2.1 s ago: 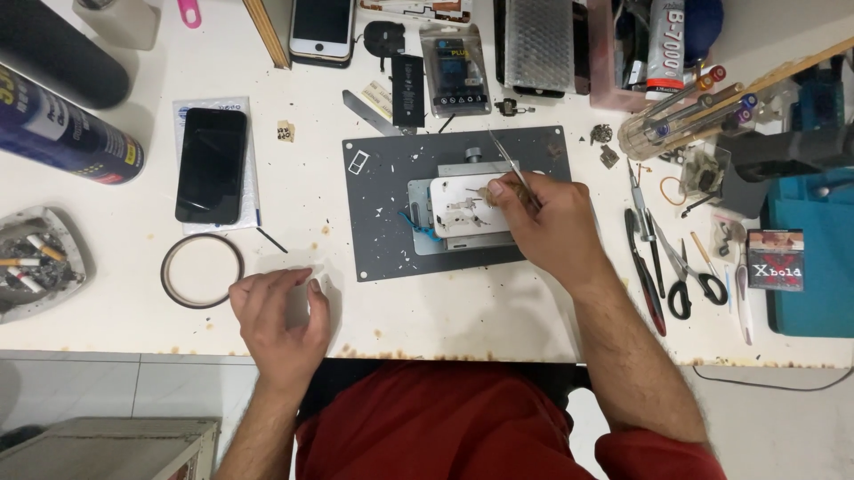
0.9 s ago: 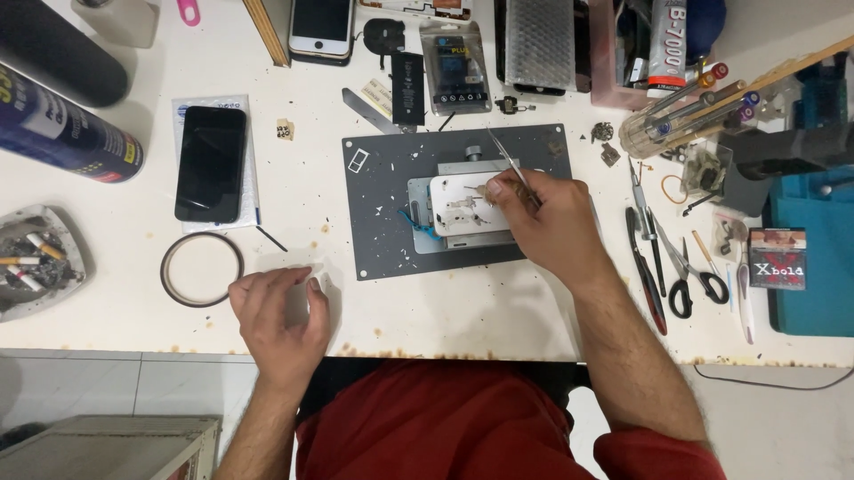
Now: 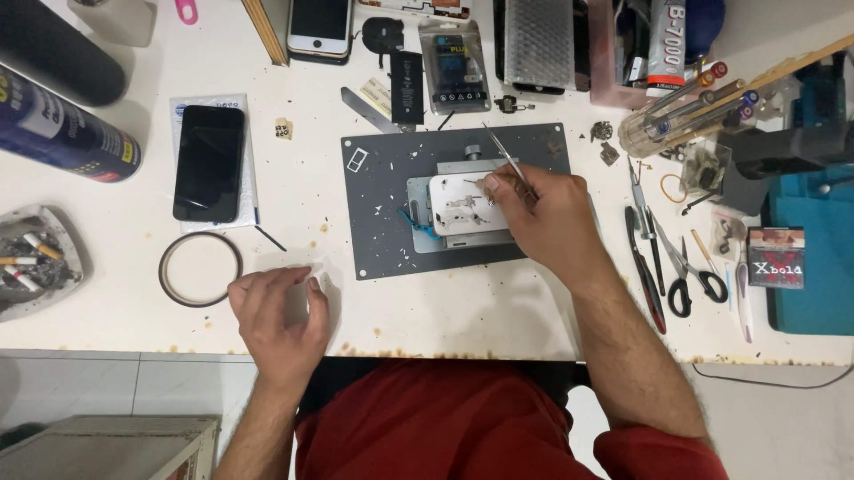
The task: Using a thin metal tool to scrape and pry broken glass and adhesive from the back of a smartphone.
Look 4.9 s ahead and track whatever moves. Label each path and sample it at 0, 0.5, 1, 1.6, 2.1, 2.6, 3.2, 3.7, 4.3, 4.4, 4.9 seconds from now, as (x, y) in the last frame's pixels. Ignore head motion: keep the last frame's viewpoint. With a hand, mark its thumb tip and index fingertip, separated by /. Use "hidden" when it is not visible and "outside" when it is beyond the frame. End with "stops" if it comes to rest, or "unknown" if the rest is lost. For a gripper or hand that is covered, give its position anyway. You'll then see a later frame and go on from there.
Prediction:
thin metal scalpel: (511, 164) (513, 170) (503, 169) (513, 172) (526, 172) (650, 143) (672, 178) (719, 181) (730, 235) (733, 235) (735, 255)
small amber needle-tip bottle: (499, 185) (501, 195) (491, 194) (500, 197) (501, 196) (588, 171) (624, 184) (617, 181) stops
left hand: (308, 277)/(309, 272) (307, 278)/(308, 271) (307, 278)/(308, 271) (307, 277)/(309, 272) (307, 277)/(309, 272) (308, 278)/(309, 273) (310, 277)/(312, 273) (304, 290)/(310, 284) outside unknown
right hand: (494, 180)/(499, 179) (494, 187)/(499, 188) (485, 187)/(489, 188) (497, 190)/(499, 193) (503, 189)/(502, 190) (593, 176)/(607, 151) (640, 193)/(645, 183) (662, 183)/(691, 172) (683, 225)/(690, 218) (684, 226)/(691, 219) (685, 243)/(690, 237)

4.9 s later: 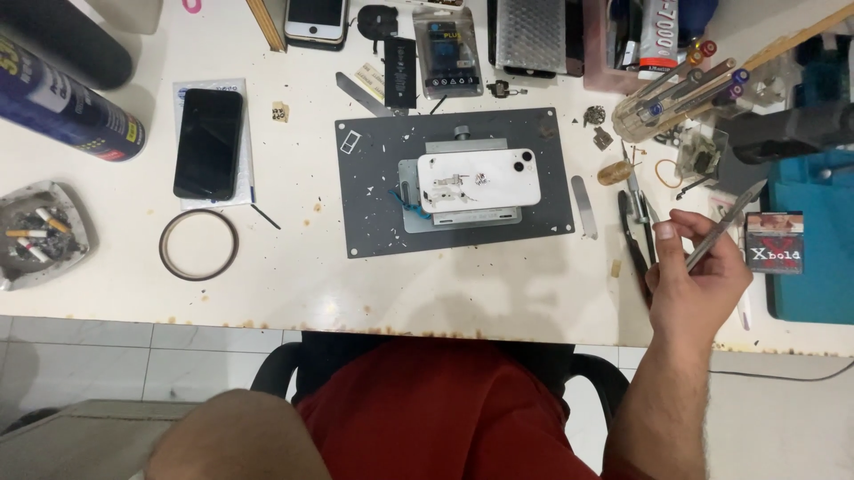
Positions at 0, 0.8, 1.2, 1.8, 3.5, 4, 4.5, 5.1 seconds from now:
thin metal scalpel: (717, 233) (706, 253) (691, 259) (592, 257) hidden hidden (692, 366) (556, 220)
left hand: (359, 201)/(364, 206) (195, 253)/(225, 247) outside (380, 272)/(387, 267) unknown
right hand: (668, 223)/(673, 217) (654, 242)/(663, 232) (642, 257)/(652, 245) (577, 264)/(576, 286) unknown

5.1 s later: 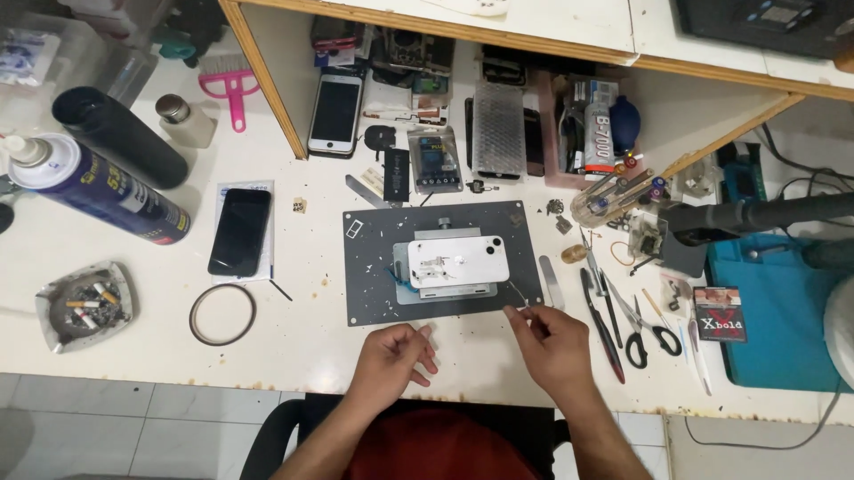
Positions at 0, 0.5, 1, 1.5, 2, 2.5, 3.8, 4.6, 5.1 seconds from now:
thin metal scalpel: (523, 300) (469, 279) (457, 269) (455, 264) stops
left hand: (429, 328)/(427, 359) (440, 297)/(447, 300) (446, 281)/(454, 290) stops
right hand: (510, 313)/(524, 335) (485, 296)/(475, 275) (473, 285)/(469, 275) (480, 286)/(469, 274) (485, 294)/(470, 278) (485, 288)/(470, 271) (477, 283)/(468, 269) (480, 282)/(469, 271) (472, 289)/(461, 270)

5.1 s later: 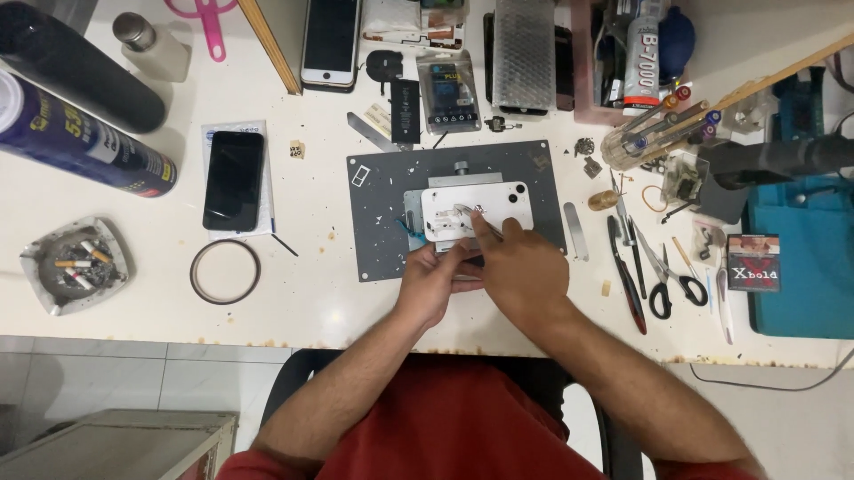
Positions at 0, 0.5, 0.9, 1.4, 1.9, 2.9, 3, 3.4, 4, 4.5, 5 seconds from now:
right hand: (494, 245)/(481, 224) (504, 244)/(489, 223) (496, 247)/(486, 224) (502, 236)/(488, 224) (500, 238)/(488, 225) (504, 228)/(486, 222) (503, 227)/(485, 220) (504, 232)/(486, 220) (499, 232)/(484, 219) (498, 232)/(485, 219) (502, 242)/(490, 217)

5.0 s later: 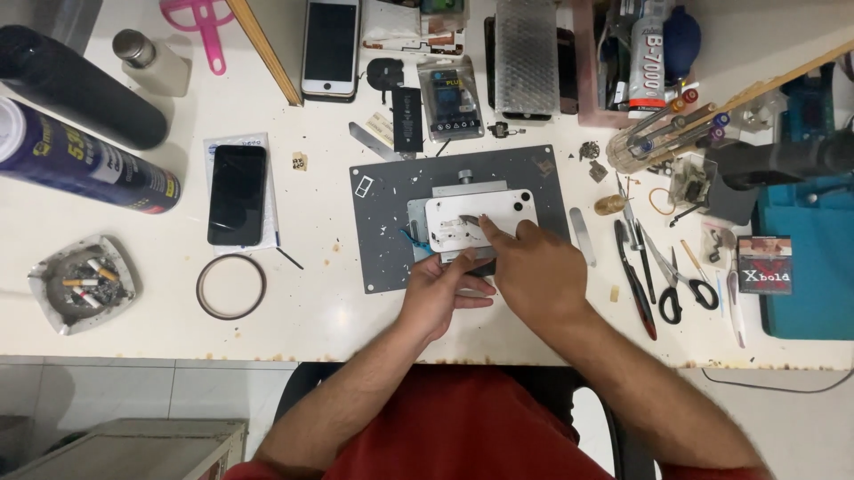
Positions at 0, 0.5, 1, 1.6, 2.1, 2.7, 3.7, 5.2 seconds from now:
thin metal scalpel: (475, 221) (542, 256) (534, 243) (491, 234) (486, 232) stops
grey metal phone clamp: (474, 253) (482, 253) (493, 252) stops
left hand: (475, 249)/(483, 258) (465, 252)/(476, 259) (485, 264)/(494, 271) (485, 254)/(492, 265) stops
right hand: (508, 254)/(495, 228) (530, 265)/(531, 273) (515, 250)/(516, 261) (513, 257)/(507, 241) (515, 256)/(503, 237) (520, 249)/(500, 235) (518, 263)/(505, 237) (518, 248)/(501, 233)

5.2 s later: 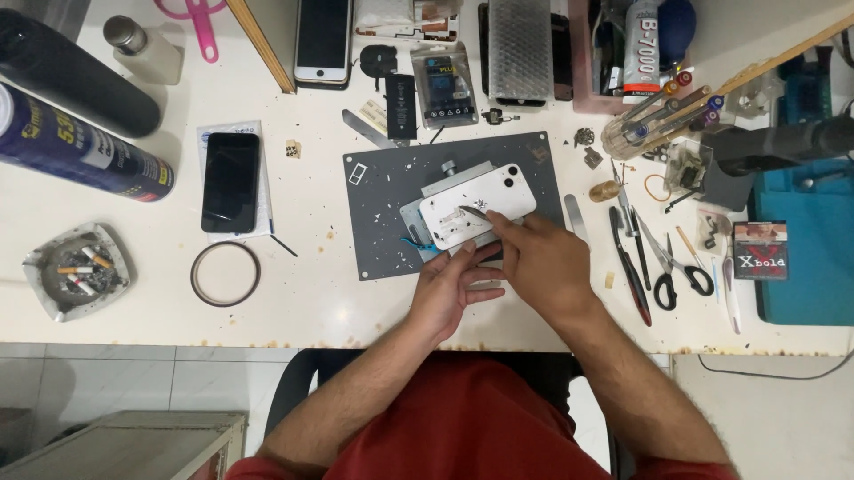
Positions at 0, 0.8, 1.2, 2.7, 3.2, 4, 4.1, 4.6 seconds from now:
right hand: (511, 233)/(494, 219) (511, 236)/(496, 224) (510, 239)/(492, 220) (500, 237)/(490, 221) (500, 248)/(490, 225) (504, 236)/(490, 224) (504, 236)/(488, 224) (511, 228)/(492, 210)

